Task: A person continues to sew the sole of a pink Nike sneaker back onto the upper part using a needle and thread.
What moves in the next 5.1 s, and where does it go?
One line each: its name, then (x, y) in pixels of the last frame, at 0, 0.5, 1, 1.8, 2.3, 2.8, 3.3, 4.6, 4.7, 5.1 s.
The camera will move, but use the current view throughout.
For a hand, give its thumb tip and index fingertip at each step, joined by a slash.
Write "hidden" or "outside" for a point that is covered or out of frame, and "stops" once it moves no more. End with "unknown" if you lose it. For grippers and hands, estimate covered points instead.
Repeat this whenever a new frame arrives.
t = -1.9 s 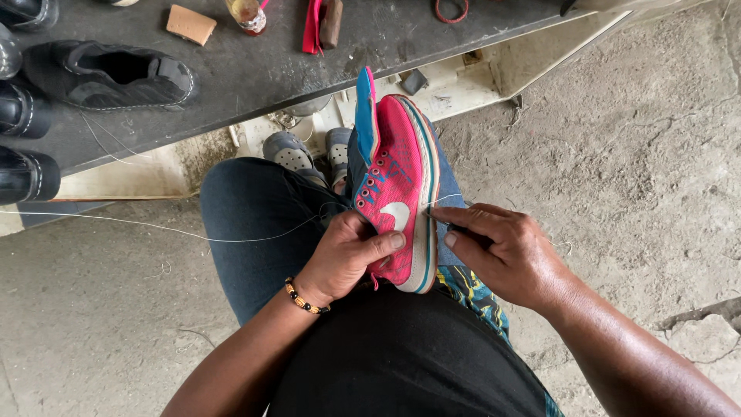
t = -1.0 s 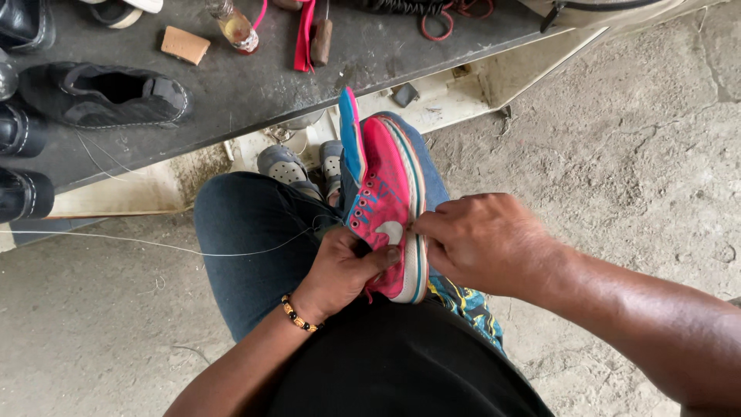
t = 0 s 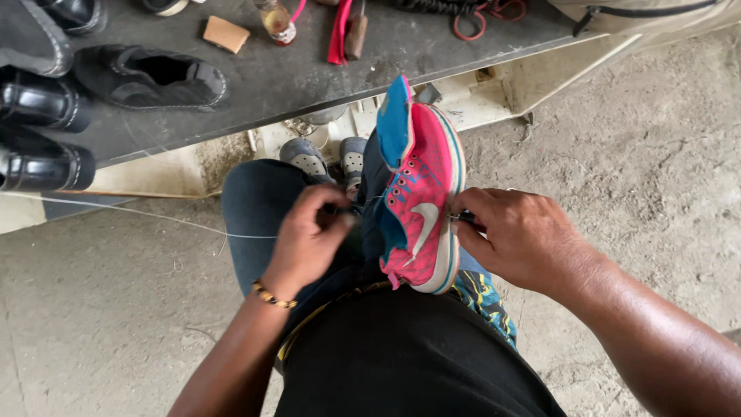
dark-handled stitching awl: (465, 217) (466, 219) (461, 218) (532, 230) (465, 229) (479, 219) hidden (465, 228) (458, 230) (474, 231)
white sewing thread: (249, 236) (251, 238) (261, 238) (272, 221) (302, 192) (273, 213) (270, 210) (267, 215) (263, 215) (316, 211)
left hand: (351, 224)/(351, 206) (339, 228)/(345, 225) (411, 239)/(419, 230) (420, 243)/(415, 218) (280, 199)/(273, 213) (370, 231)/(368, 210) (381, 232)/(375, 234) (378, 234)/(358, 230) (360, 219)/(334, 230) (319, 209)/(312, 204)
right hand: (453, 231)/(461, 217) (457, 231)/(464, 220) (452, 226)/(464, 222) (518, 237)/(513, 250) (438, 253)/(457, 226) (471, 226)/(466, 215) outside (422, 240)/(461, 233) (424, 240)/(461, 237) (439, 244)/(461, 216)

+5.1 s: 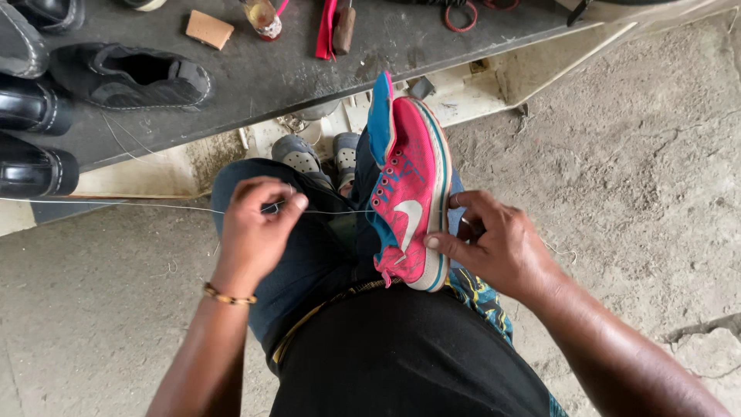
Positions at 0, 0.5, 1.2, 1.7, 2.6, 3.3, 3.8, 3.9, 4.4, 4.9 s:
dark-handled stitching awl: (469, 229) (470, 235) (472, 243) (471, 242) (454, 229) (456, 225) (473, 225) (490, 221) (493, 228) (480, 230)
white sewing thread: (307, 212) (273, 230) (273, 230) (273, 230) (273, 230) (268, 221) (282, 222) (283, 223) (286, 222) (248, 217)
left hand: (311, 210)/(303, 205) (429, 267)/(432, 244) (416, 252)/(393, 261) (420, 253)/(390, 269) (403, 234)/(406, 221) (362, 239)/(376, 232) (407, 250)/(420, 244) (404, 247)/(416, 240) (398, 245)/(401, 238) (326, 223)/(324, 197)
right hand: (434, 244)/(456, 214) (471, 243)/(464, 227) (459, 254)/(441, 232) (467, 247)/(443, 231) (450, 245)/(449, 233) (449, 237)/(462, 231) (450, 236)/(483, 230) (452, 238)/(500, 224) (465, 254)/(475, 233) (469, 239)/(465, 224)

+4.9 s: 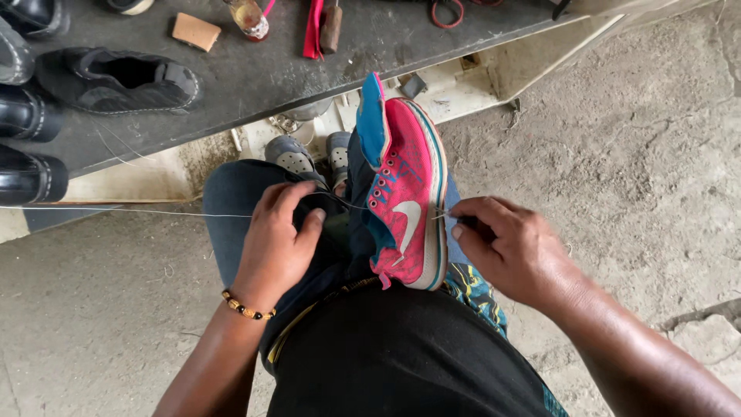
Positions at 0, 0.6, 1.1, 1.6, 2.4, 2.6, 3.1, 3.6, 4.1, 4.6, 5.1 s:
pink Nike sneaker: (408, 192) (412, 193) (411, 193) (410, 190) (411, 191) (410, 192) (409, 194) (427, 194) (407, 193) stops
dark-handled stitching awl: (470, 222) (476, 224) (475, 231) (472, 230) (467, 229) (459, 229) (476, 234) (514, 246) (472, 247) (470, 243) (448, 235)
white sewing thread: (237, 215) (280, 209) (281, 210) (281, 206) (283, 208) (260, 213) (279, 214) (282, 211) stops
left hand: (318, 220)/(315, 194) (385, 247)/(360, 227) (398, 251)/(393, 234) (402, 252)/(405, 236) (393, 247)/(377, 239) (351, 222)/(326, 234) (383, 230)/(388, 212) (408, 263)/(401, 240) (413, 253)/(410, 248) (412, 252)/(410, 251) (409, 262)/(412, 256)
right hand: (460, 232)/(456, 217) (464, 236)/(461, 224) (464, 240)/(465, 233) outside/(740, 227) (426, 243)/(457, 228) (422, 243)/(457, 235) (453, 233)/(448, 229) (514, 259)/(504, 255) (457, 256)/(445, 229) (458, 250)/(442, 233) (451, 243)/(443, 243)

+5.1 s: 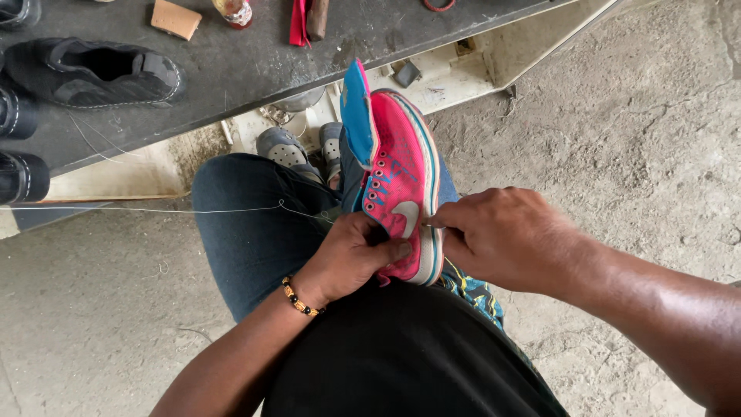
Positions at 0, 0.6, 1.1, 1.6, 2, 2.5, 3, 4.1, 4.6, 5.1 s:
dark-handled stitching awl: (443, 228) (449, 219) (448, 216) (463, 219) (462, 220) (460, 221) (469, 212) (459, 238) (469, 245) (473, 228)
white sewing thread: (276, 206) (261, 210) (263, 214) (267, 214) (267, 223) (220, 213) (236, 210) stops
left hand: (404, 256)/(407, 250) (343, 245)/(342, 228) (377, 236)/(388, 230) (393, 240)/(402, 238) (402, 242)/(406, 204) (309, 210)/(308, 215) (347, 225)/(347, 210) (364, 247)/(368, 241) (407, 250)/(400, 244) (407, 253)/(409, 231)
right hand: (446, 236)/(439, 236) (445, 238)/(449, 221) (442, 227)/(457, 224) (442, 228)/(471, 223) (480, 251)/(466, 258) (423, 252)/(451, 226) (460, 220)/(455, 208) (453, 253)/(445, 244) (456, 261)/(450, 245) (457, 246)/(449, 233)

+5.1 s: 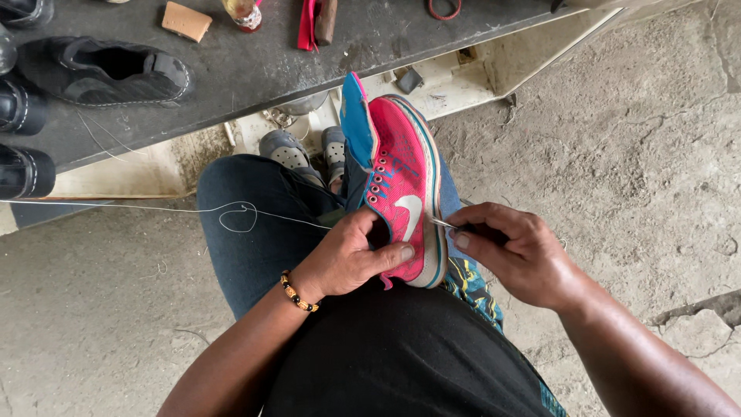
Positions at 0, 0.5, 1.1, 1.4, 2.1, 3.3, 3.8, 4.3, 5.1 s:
dark-handled stitching awl: (475, 232) (476, 233) (472, 226) (470, 222) (475, 224) (458, 230) (490, 225) (471, 239) (473, 245)
white sewing thread: (240, 211) (241, 210) (239, 211) (239, 211) (239, 211) (250, 207) (233, 205) (263, 214) (263, 214)
left hand: (410, 255)/(411, 234) (407, 254)/(409, 233) (408, 253)/(408, 234) (405, 252)/(401, 249) (407, 253)/(404, 237) (370, 222)/(349, 231) (322, 205)/(310, 202) (420, 253)/(412, 226) (412, 260)/(402, 261)
right hand: (459, 249)/(451, 236) (466, 244)/(459, 232) (509, 241)/(493, 209) (448, 238)/(438, 211) (437, 246)/(449, 209) (423, 244)/(454, 239) (449, 235)/(455, 222) (441, 247)/(443, 219) (446, 257)/(446, 237)

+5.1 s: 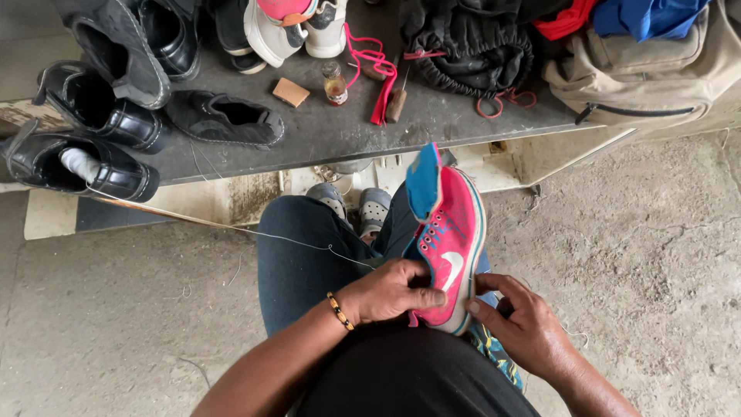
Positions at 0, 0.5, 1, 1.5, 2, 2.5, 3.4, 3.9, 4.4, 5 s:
dark-handled stitching awl: (500, 305) (506, 305) (502, 306) (496, 303) (476, 295) (480, 284) (482, 284) (476, 283) (511, 284) (498, 288)
white sewing thread: (307, 243) (307, 243) (307, 243) (307, 243) (307, 243) (307, 243) (320, 245) (325, 245) (334, 244) (339, 249)
left hand: (447, 303)/(435, 305) (445, 295)/(446, 288) (443, 298)/(445, 291) (450, 303)/(446, 300) (453, 307)/(436, 308) (422, 280)/(411, 270) (372, 276)/(377, 277) (432, 289)/(437, 291) (433, 292)/(440, 292) (432, 293)/(432, 296)
right hand: (474, 312)/(475, 294) (491, 319)/(484, 290) (485, 307)/(472, 286) (491, 303)/(476, 290) (477, 305)/(477, 307) (474, 300)/(481, 289) (473, 292)/(481, 289) (469, 294)/(481, 288) (472, 293)/(520, 295) (464, 313)/(489, 295)

